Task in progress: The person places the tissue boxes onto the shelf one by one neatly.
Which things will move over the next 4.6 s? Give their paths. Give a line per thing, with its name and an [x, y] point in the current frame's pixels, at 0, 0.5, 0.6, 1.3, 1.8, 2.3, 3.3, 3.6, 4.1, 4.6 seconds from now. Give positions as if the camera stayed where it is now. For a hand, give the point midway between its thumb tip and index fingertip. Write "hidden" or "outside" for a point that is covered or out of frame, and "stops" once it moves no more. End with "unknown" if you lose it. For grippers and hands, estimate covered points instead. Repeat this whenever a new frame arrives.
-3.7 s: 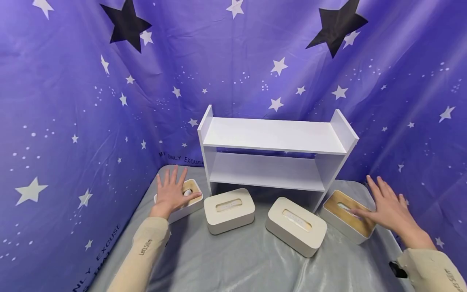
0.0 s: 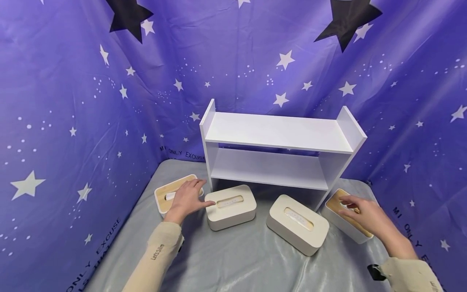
left hand: [213, 193] [216, 195] [216, 195] [218, 199] [218, 200] stops
right hand: [344, 208] [342, 209] [341, 209] [337, 213] [332, 213] [328, 213] [307, 209] [301, 208] [289, 205] [273, 204]

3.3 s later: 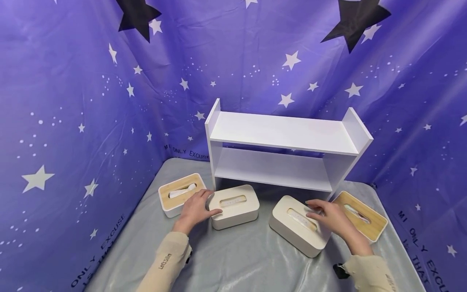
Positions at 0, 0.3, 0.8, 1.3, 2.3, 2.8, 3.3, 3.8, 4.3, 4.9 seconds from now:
right hand: [311, 210] [305, 209] [293, 206] [276, 204] [259, 202] [259, 202] [259, 204] [262, 204] [265, 204] [271, 204]

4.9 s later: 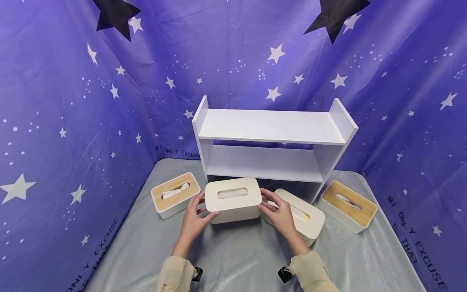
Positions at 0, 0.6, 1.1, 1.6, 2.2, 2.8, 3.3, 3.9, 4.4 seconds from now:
cream tissue box: [233, 200] [236, 199] [238, 197] [240, 189] [240, 182] [241, 178] [241, 174] [240, 170] [237, 167]
left hand: [215, 201] [216, 201] [217, 198] [218, 191] [218, 183] [219, 179] [219, 175] [218, 173] [217, 171]
right hand: [263, 199] [267, 201] [271, 199] [274, 192] [274, 184] [274, 182] [274, 177] [271, 178] [268, 176]

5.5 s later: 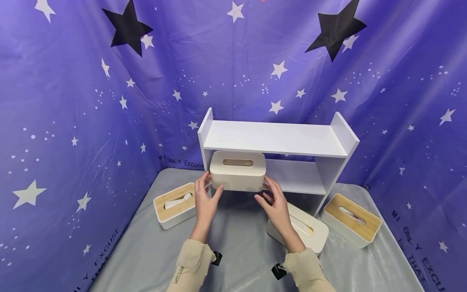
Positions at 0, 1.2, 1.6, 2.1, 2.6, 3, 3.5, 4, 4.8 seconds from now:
left hand: [219, 179] [220, 181] [224, 185] [230, 192] [236, 197] [242, 200] [251, 204] [261, 208] [270, 213]
right hand: [264, 186] [257, 189] [256, 190] [259, 192] [264, 196] [268, 200] [274, 204] [282, 209] [298, 217]

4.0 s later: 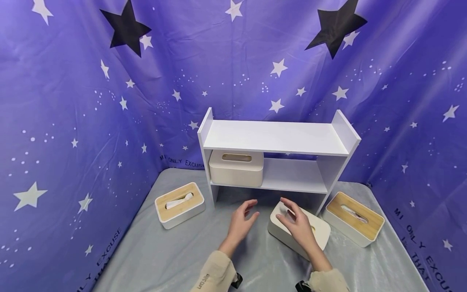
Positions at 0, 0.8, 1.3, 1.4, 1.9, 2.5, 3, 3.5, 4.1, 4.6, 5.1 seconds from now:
left hand: [262, 208] [271, 212] [275, 214] [276, 215] [278, 216] [279, 219] [279, 219] [279, 221] [278, 224] stops
right hand: [283, 208] [300, 217] [314, 220] [316, 220] [325, 224] [331, 230] [332, 235] [333, 238] [330, 237] [328, 241] [328, 245]

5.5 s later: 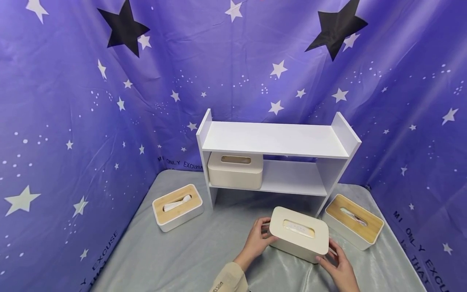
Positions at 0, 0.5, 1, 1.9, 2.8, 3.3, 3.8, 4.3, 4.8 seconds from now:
cream tissue box: [298, 234] [298, 234] [297, 229] [299, 216] [300, 199] [299, 195] [299, 192] [297, 190] [295, 188]
left hand: [278, 230] [277, 231] [277, 227] [276, 215] [275, 198] [275, 194] [275, 191] [274, 190] [271, 190]
right hand: [327, 248] [327, 247] [327, 242] [335, 232] [337, 214] [336, 208] [335, 204] [333, 201] [331, 200]

